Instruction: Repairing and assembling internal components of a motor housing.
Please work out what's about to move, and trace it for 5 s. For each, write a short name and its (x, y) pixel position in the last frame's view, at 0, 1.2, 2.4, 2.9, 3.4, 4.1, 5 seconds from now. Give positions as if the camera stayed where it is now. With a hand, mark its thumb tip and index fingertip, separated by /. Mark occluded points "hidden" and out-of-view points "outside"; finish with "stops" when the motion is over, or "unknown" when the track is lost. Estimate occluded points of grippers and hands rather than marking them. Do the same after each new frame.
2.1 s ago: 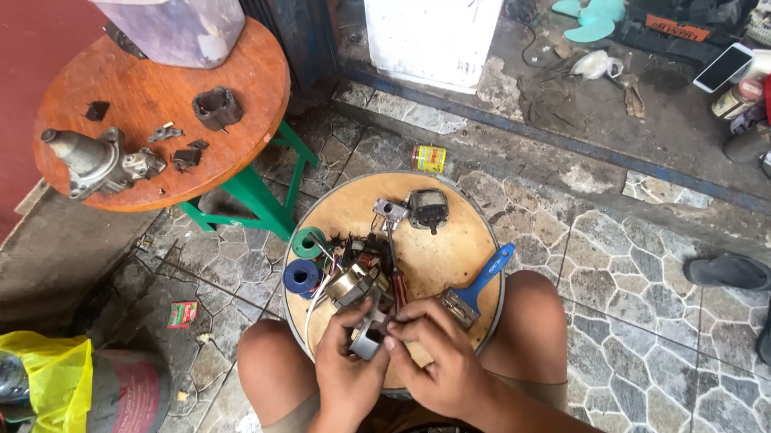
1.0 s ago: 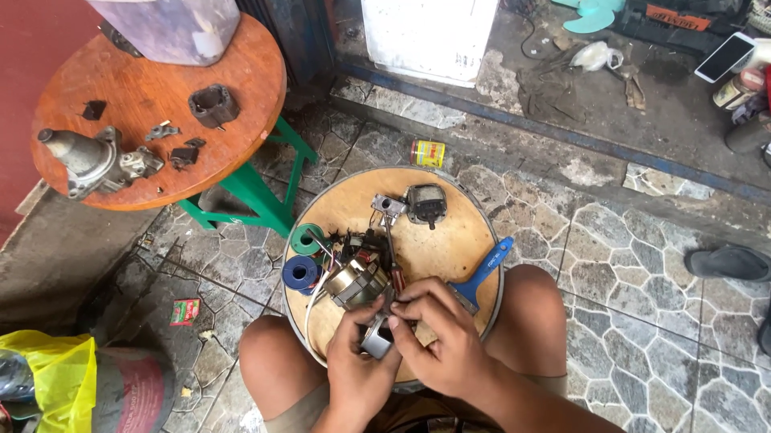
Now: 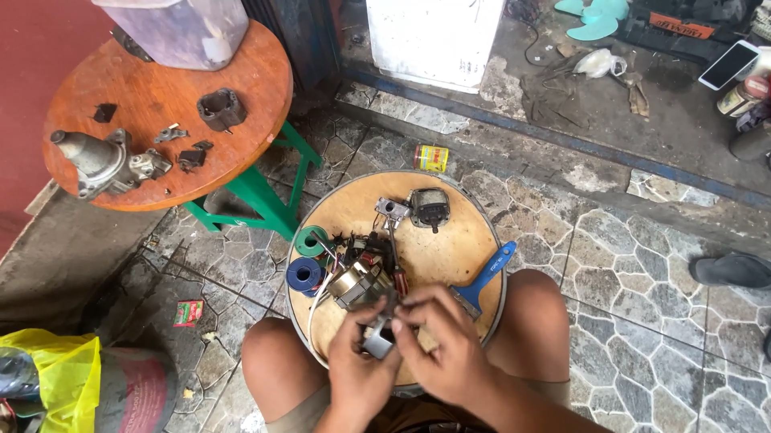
small dark piece of sandpaper: hidden hidden hidden (390, 324) (389, 325) (391, 316) (421, 305)
left hand: (407, 332)/(384, 313) (403, 330)/(382, 310) (397, 331)/(376, 309) (395, 332)/(370, 307) (393, 335)/(371, 312) (399, 326)/(377, 308) (391, 322)/(362, 309)
right hand: (396, 325)/(405, 323) (393, 329)/(402, 323) (391, 331)/(401, 331) (393, 336)/(400, 332) (393, 338)/(399, 332) (396, 326)/(402, 321) (431, 312)/(425, 296)

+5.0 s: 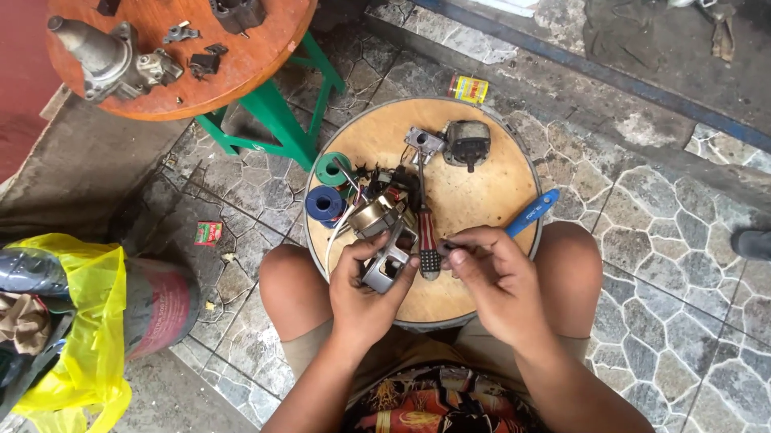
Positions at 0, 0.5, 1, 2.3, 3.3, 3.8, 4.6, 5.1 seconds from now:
silver metal motor end cover: (388, 261) (394, 268) (395, 282) (373, 300) (391, 310) (403, 297) (414, 255) (411, 261)
small dark piece of sandpaper: (447, 249) (464, 281) (465, 294) (449, 319) (446, 312) (439, 290) (435, 250) (422, 255)
left hand: (411, 262)/(382, 247) (405, 268)/(382, 267) (386, 267)/(376, 285) (360, 286)/(347, 305) (371, 300)/(374, 313) (382, 292)/(390, 304) (400, 255)/(417, 265) (413, 277)/(418, 278)
right hand: (457, 257)/(453, 240) (469, 296)/(466, 277) (469, 308)/(465, 289) (453, 333)/(450, 313) (450, 330)/(451, 304) (443, 305)/(443, 284) (440, 269)/(443, 241) (428, 270)/(430, 250)

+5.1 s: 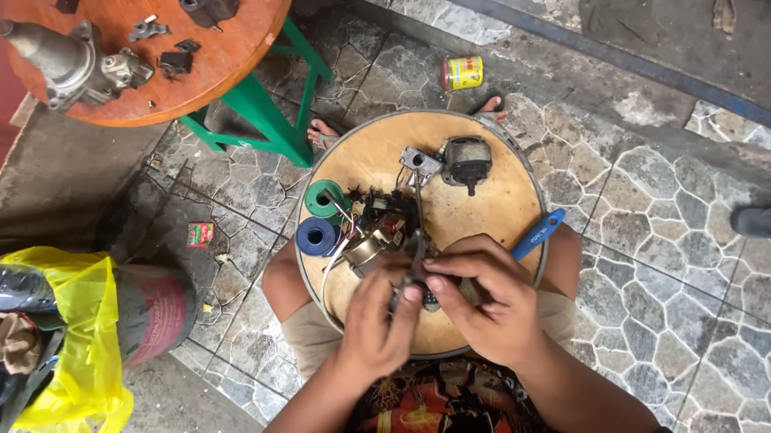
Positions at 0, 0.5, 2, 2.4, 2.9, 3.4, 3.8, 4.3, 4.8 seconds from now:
silver metal motor end cover: (412, 274) (411, 272) (409, 279) (406, 286) (396, 290) (402, 289) (412, 292) (403, 286) (411, 291)
small dark piece of sandpaper: (423, 271) (425, 275) (421, 270) (420, 273) (412, 282) (414, 281) (423, 270) (415, 277) (422, 275)
left hand: (414, 293)/(420, 291) (413, 295)/(413, 291) (385, 267)/(408, 262) (387, 268)/(410, 273) (377, 270)/(393, 288) (378, 271)/(403, 285) (387, 264)/(409, 285) (380, 263)/(406, 275) (388, 267)/(409, 284)
right hand: (430, 285)/(432, 265) (429, 292)/(437, 280) (426, 281)/(427, 258) (425, 290)/(430, 277) (419, 295)/(418, 273) (421, 295)/(422, 276) (432, 283)/(436, 267) (421, 290)/(425, 273) (427, 289)/(431, 269)

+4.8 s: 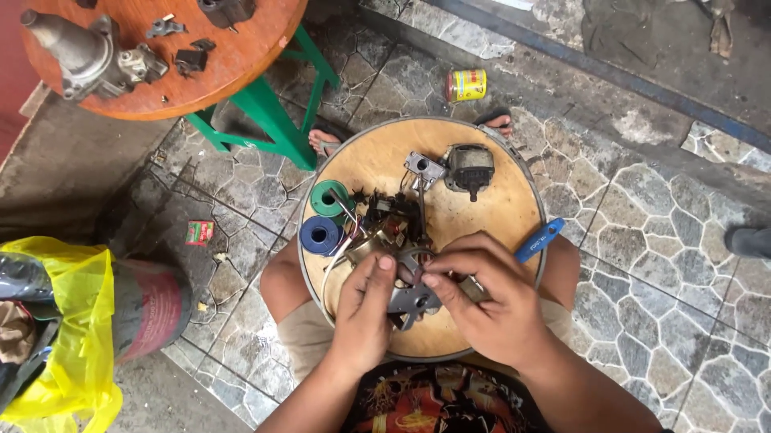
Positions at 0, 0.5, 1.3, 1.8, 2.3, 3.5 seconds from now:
silver metal motor end cover: (411, 289) (409, 290) (406, 278) (406, 276) (395, 277) (399, 275)
small dark piece of sandpaper: (423, 272) (422, 272) (408, 286) (400, 295) (393, 304) (403, 296)
left hand: (389, 264)/(410, 282) (384, 265)/(410, 284) (386, 260)/(412, 274) (383, 257)/(410, 272) (373, 259)/(406, 269) (372, 259)/(403, 270)
right hand: (428, 286)/(432, 266) (430, 286)/(434, 270) (419, 289)/(416, 280) (419, 289)/(411, 287) (414, 294)/(398, 291) (410, 301)/(410, 287)

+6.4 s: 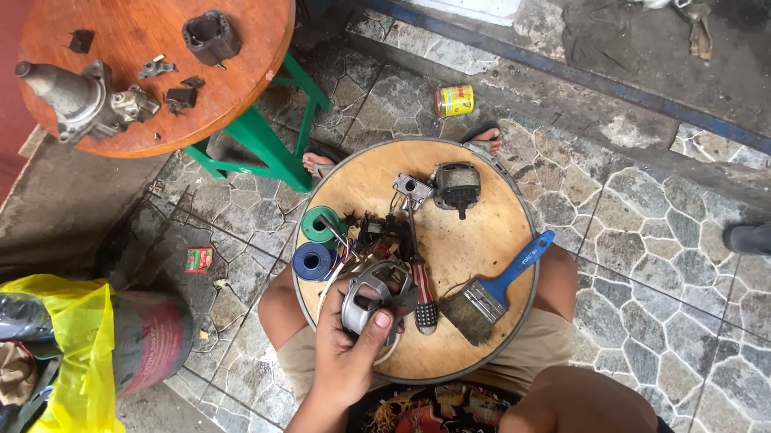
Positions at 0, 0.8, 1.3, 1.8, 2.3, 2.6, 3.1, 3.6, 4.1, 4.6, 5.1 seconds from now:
silver metal motor end cover: (373, 303) (380, 299) (378, 294) (374, 287) (385, 297) (400, 305) (397, 302) (391, 296) (389, 296) (395, 301) (386, 300)
small dark piece of sandpaper: hidden hidden (409, 300) (424, 294) (402, 294) (397, 290) (391, 303) (381, 317) (383, 321) (395, 311) (411, 299)
left hand: (387, 314)/(375, 300) (396, 315)/(385, 298) (370, 307)/(382, 291) (366, 300)/(372, 283) (362, 282)/(385, 286) (371, 289)/(396, 295) (369, 273)/(397, 287) (363, 276)/(396, 286) (364, 282)/(396, 294) (363, 285)/(397, 291) (347, 273)/(385, 281)

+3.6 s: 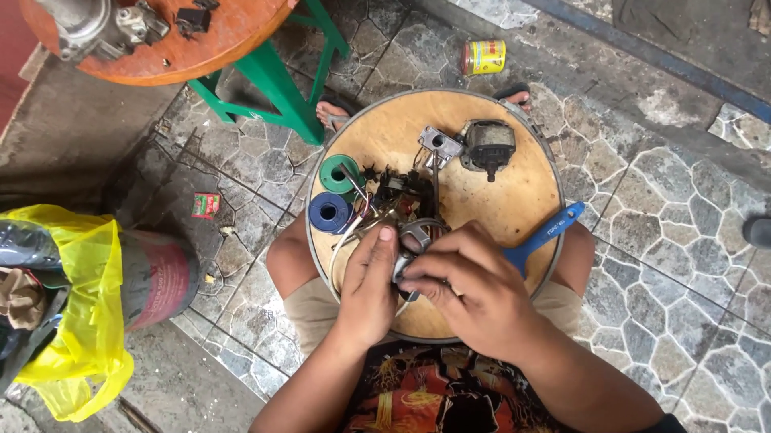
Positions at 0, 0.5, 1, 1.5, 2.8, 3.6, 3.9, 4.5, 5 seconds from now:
small dark piece of sandpaper: (401, 279) (404, 282) (416, 274) (432, 264) (427, 265) (423, 260) (429, 260) (423, 267) (413, 272)
left hand: (385, 236)/(417, 249) (385, 242)/(416, 257) (384, 244)/(417, 254) (365, 232)/(404, 244) (358, 232)/(389, 243) (373, 238)/(407, 251) (374, 239)/(407, 252) (378, 240)/(411, 252) (383, 239)/(416, 252)
right hand: (411, 284)/(418, 267) (412, 285)/(417, 268) (418, 287)/(425, 268) (439, 274)/(444, 261) (438, 262)/(438, 253) (434, 270)/(443, 250) (435, 269)/(446, 250) (428, 277)/(442, 257) (419, 284)/(428, 264)

